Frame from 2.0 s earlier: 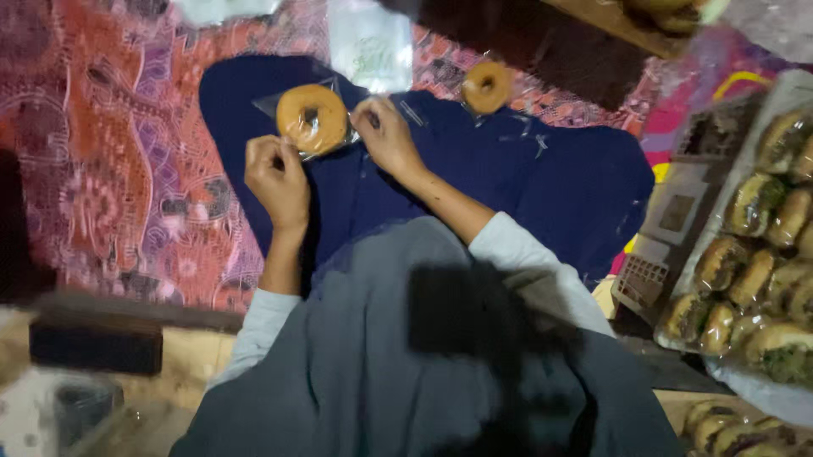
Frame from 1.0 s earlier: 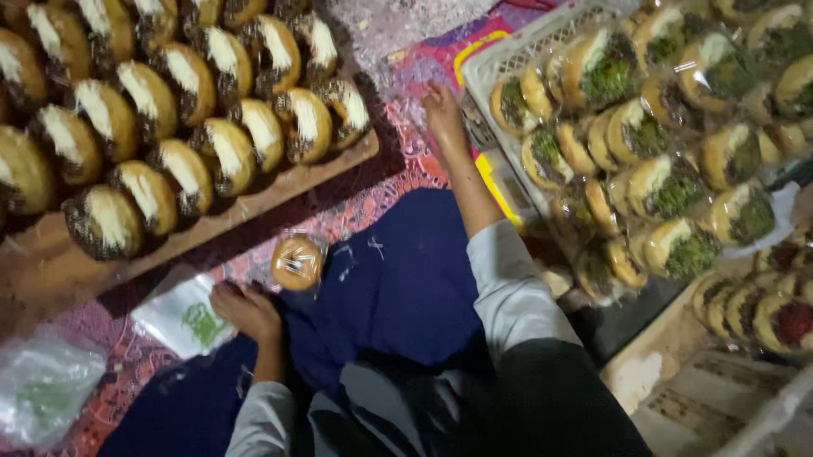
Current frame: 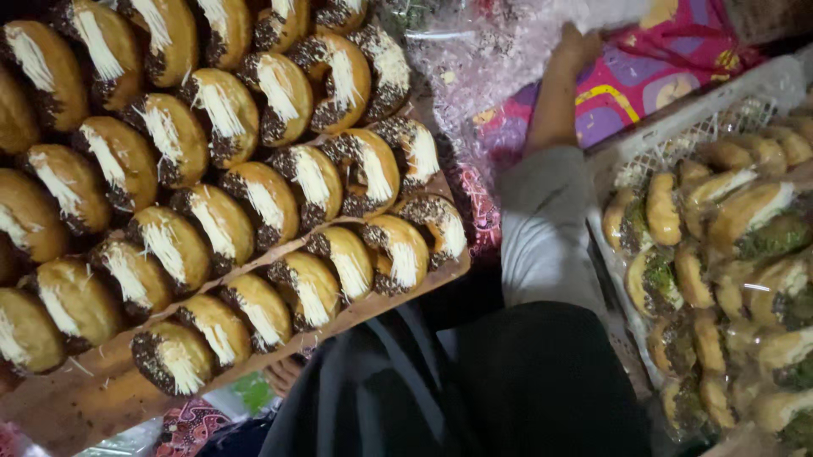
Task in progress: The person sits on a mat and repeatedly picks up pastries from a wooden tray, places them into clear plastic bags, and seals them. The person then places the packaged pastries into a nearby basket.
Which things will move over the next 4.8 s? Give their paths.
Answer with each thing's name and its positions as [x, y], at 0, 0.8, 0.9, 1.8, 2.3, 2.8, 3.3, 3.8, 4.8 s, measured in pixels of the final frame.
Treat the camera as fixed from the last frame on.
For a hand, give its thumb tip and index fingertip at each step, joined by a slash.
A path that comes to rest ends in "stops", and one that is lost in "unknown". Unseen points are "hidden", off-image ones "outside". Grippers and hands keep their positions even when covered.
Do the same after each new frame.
white basket full of bagged donuts: [718, 260] [718, 260] [718, 260] [722, 280] [703, 205] [690, 141] [676, 122] [670, 124] [622, 114]
plastic sheet with topping crumbs: [521, 38] [508, 84] stops
left hand: [306, 350]/[271, 343] [294, 338]/[260, 328] [291, 334]/[258, 322] [296, 355]/[265, 344] [295, 357]/[263, 349] [299, 357]/[266, 350] [299, 351]/[263, 346] [298, 347]/[261, 341] [294, 353]/[256, 347]
right hand: [565, 32]/[573, 36] [596, 313]/[618, 280] [744, 444]/[760, 405] [747, 420]/[735, 396] [705, 344]/[699, 319] [699, 267]/[697, 238] [685, 199]/[703, 184] [679, 174]/[698, 167] [677, 121]/[699, 119]

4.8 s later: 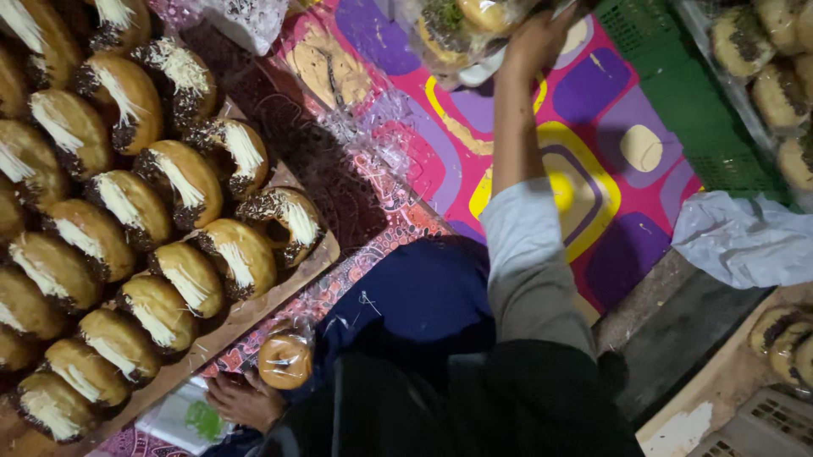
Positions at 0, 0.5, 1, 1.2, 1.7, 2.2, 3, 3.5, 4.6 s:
white basket full of bagged donuts: [476, 25] outside outside outside outside stops
white mesh tray with radial ribs: hidden hidden hidden hidden hidden outside [474, 172] [485, 444] [606, 263]
white mesh tray: hidden hidden hidden hidden hidden hidden [467, 241] outside outside
left hand: [243, 377]/[206, 382] [253, 377]/[218, 382] [263, 377]/[230, 380] [265, 378]/[231, 382] [254, 379]/[223, 381] [244, 381]/[217, 380] [268, 454]/[299, 395] outside outside
right hand: [550, 8]/outside outside outside outside outside outside [634, 298]/[616, 258] outside outside

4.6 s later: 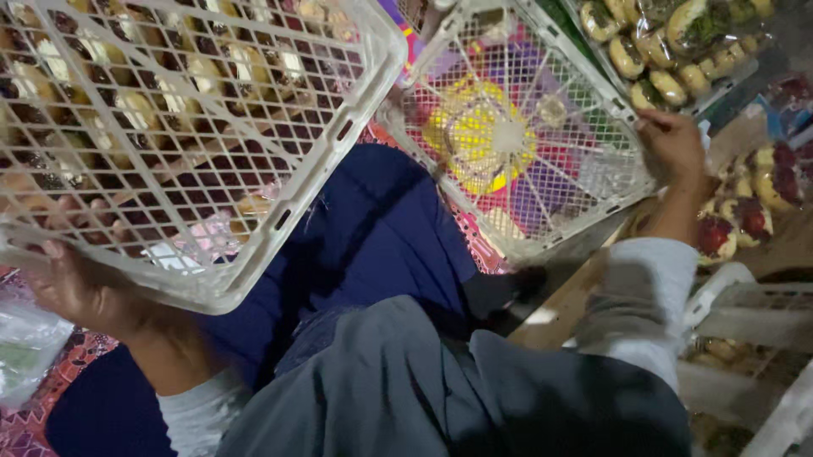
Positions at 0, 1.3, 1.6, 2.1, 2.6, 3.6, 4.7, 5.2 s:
white mesh tray with radial ribs: [512, 136] [438, 151] stops
chocolate and cheese donut: [68, 171] [68, 171] [68, 171] [68, 171] [68, 171] [68, 171] [68, 171] [106, 188]
clear plastic bag with green logo: hidden hidden hidden [167, 300] [89, 318] [115, 331] [46, 297] [41, 300]
left hand: [54, 238]/[42, 213] [304, 357]/[319, 347] [206, 322]/[209, 321] [148, 300]/[141, 297] [91, 315]/[35, 328] [57, 371]/[46, 367] [48, 329]/[46, 285] outside/[12, 296]
right hand: [642, 124]/[644, 112] outside [394, 71]/[391, 83] [281, 226]/[274, 221] [109, 290]/[109, 283] [129, 309]/[108, 287] [71, 324]/outside [111, 224]/[71, 158]

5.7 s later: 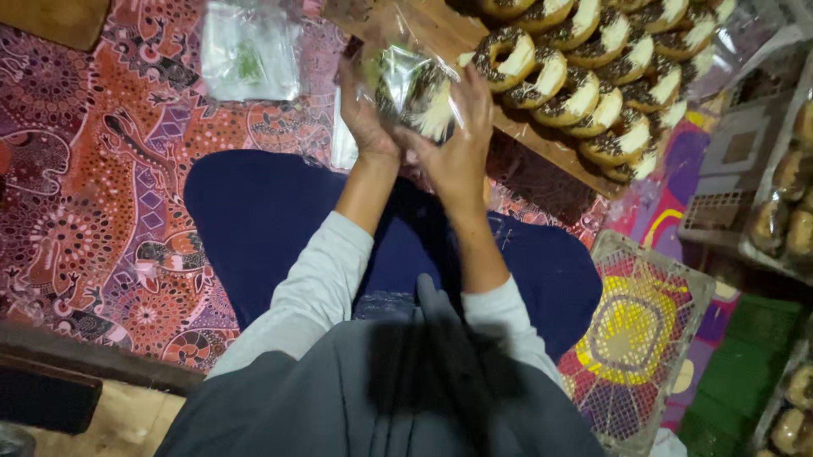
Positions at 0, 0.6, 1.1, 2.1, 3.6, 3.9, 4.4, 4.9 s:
bagged donut: [477, 191] [477, 191] [477, 191] [477, 191] [477, 191] [477, 191] [535, 227] [605, 270]
chocolate and cheese donut: [419, 99] [405, 116] [296, 260] [307, 235] [356, 219] [418, 203] [486, 173] [647, 264]
clear plastic bag with green logo: [404, 79] [409, 133] [295, 245] [308, 227] [355, 219] [418, 203] [488, 174] [651, 265]
left hand: [342, 67]/[376, 38] [424, 174]/[424, 161] [277, 200]/[285, 189] [250, 196]/[263, 183] [326, 221]/[322, 234] [380, 215]/[378, 217] [458, 172]/[464, 176] [565, 243]/[570, 224]
right hand: [398, 135]/[448, 81] [410, 139]/[442, 98] [309, 214]/[312, 207] [339, 207]/[329, 192] [388, 206]/[393, 205] [413, 188]/[408, 180] [474, 164]/[487, 148] [595, 266]/[598, 232]

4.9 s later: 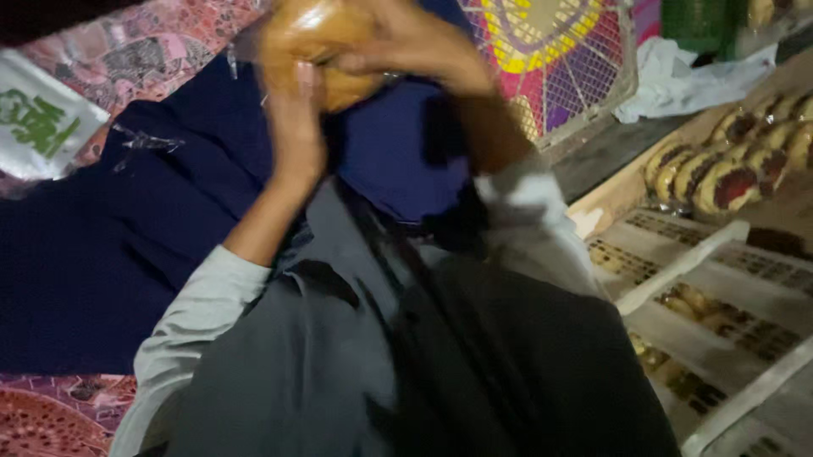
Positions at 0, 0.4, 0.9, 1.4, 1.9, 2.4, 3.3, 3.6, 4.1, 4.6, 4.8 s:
bagged donut: [333, 79] [536, 78] [528, 124] [497, 139] stops
bagged donut: hidden [515, 87] [504, 129] [474, 145] stops
chocolate and cheese donut: [318, 44] [560, 70] [548, 114] [523, 131] stops
chocolate and cheese donut: hidden hidden hidden hidden hidden hidden outside outside outside outside [12, 359]
clear plastic bag with green logo: [318, 44] [560, 70] [548, 114] [523, 131] stops
clear plastic bag with green logo: hidden hidden [85, 91] [16, 109] outside [6, 119] outside outside outside [17, 249] [60, 317]
left hand: [301, 74]/[293, 36] [235, 64]/[203, 26] [0, 75]/outside [29, 104]/[23, 94] outside outside outside outside [39, 134]/outside outside outside
right hand: [348, 66]/[324, 13] [531, 89]/[572, 45] [489, 132]/[529, 95] [366, 35]/outside [50, 134]/outside [53, 122]/[8, 99] outside [56, 110]/outside outside [103, 90]/[98, 84] outside

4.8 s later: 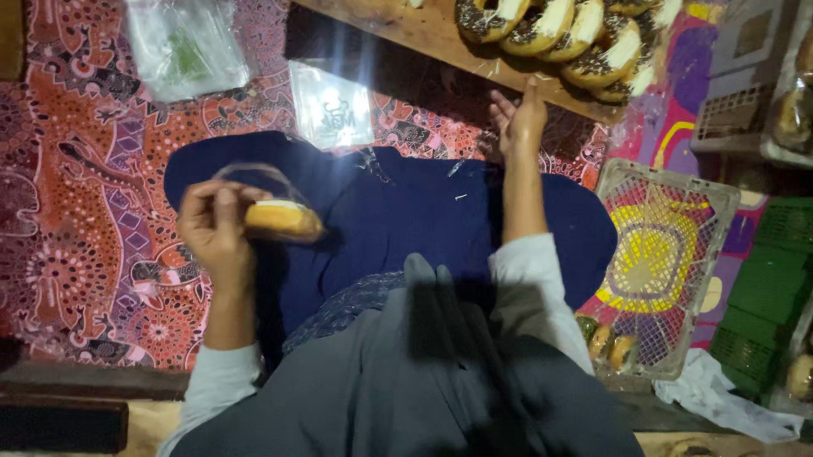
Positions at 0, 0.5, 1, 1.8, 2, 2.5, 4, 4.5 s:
chocolate and cheese donut: [282, 220] [260, 216] [275, 223] [273, 180] [294, 210] [274, 191] [372, 141] hidden
clear plastic bag with green logo: [273, 207] [256, 201] [273, 204] [275, 161] [288, 191] [275, 192] [372, 143] hidden
left hand: [227, 190]/[232, 191] [202, 189]/[216, 185] [226, 186]/[239, 176] [274, 205]/[264, 188] [218, 194]/[246, 182] [237, 207]/[242, 229] [353, 143]/[354, 117] [473, 124]/[471, 104]
right hand: [534, 79]/[518, 85] [594, 37]/[573, 37] [265, 196]/[254, 184] [321, 207]/[310, 166] [315, 184]/[301, 174] [306, 171]/[318, 177] [602, 117]/[599, 120] [492, 136]/[486, 134]

